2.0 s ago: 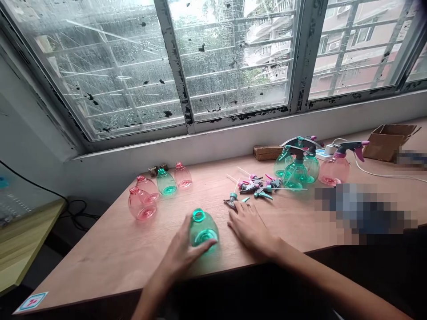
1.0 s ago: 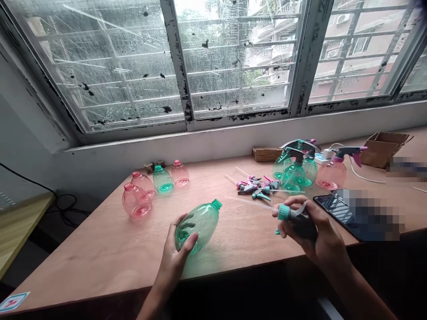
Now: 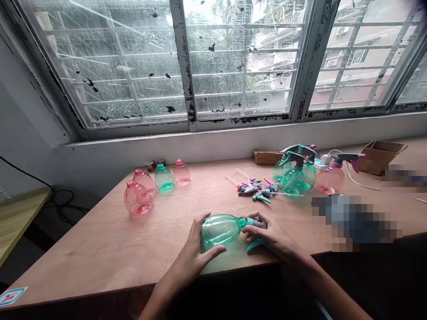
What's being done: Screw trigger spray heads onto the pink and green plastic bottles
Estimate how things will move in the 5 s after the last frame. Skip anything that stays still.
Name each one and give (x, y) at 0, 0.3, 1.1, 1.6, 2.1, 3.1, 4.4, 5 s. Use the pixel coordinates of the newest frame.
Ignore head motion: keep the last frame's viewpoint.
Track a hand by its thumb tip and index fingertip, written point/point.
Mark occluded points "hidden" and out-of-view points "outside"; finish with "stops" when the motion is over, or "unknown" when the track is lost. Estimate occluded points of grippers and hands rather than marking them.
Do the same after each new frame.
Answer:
left hand: (224, 247)/(213, 215) (224, 256)/(211, 216) (218, 243)/(207, 215) (220, 247)/(208, 215) (220, 248)/(207, 212) (220, 251)/(205, 211) (222, 252)/(213, 216) (218, 249)/(206, 213)
right hand: (245, 228)/(247, 221) (247, 233)/(248, 226) (247, 239)/(249, 231) (247, 234)/(249, 230) stops

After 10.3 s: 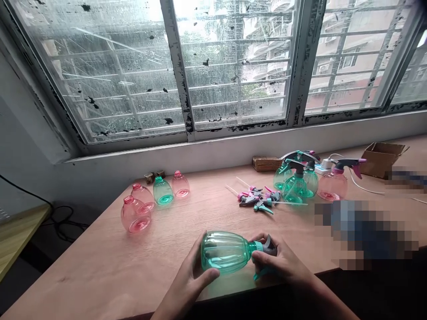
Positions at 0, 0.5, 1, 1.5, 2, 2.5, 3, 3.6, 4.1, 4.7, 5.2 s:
left hand: (216, 266)/(206, 229) (217, 272)/(207, 231) (215, 275)/(206, 231) (214, 277)/(204, 230) (213, 274)/(201, 228) (214, 276)/(201, 228) (213, 277)/(203, 230) (213, 274)/(204, 230) (212, 275)/(206, 230) (218, 266)/(207, 229) (221, 274)/(207, 228)

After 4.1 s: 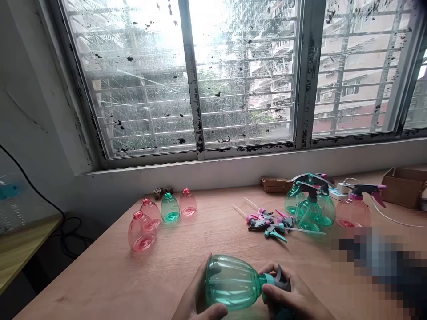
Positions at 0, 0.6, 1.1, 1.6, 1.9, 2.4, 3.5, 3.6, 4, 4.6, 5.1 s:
left hand: (221, 308)/(214, 254) (228, 299)/(216, 253) (231, 310)/(216, 252) (232, 316)/(214, 251) (229, 307)/(214, 253) (228, 306)/(214, 252) outside/(213, 250) outside/(212, 251) (232, 316)/(214, 252) (232, 315)/(212, 251) (231, 311)/(213, 250)

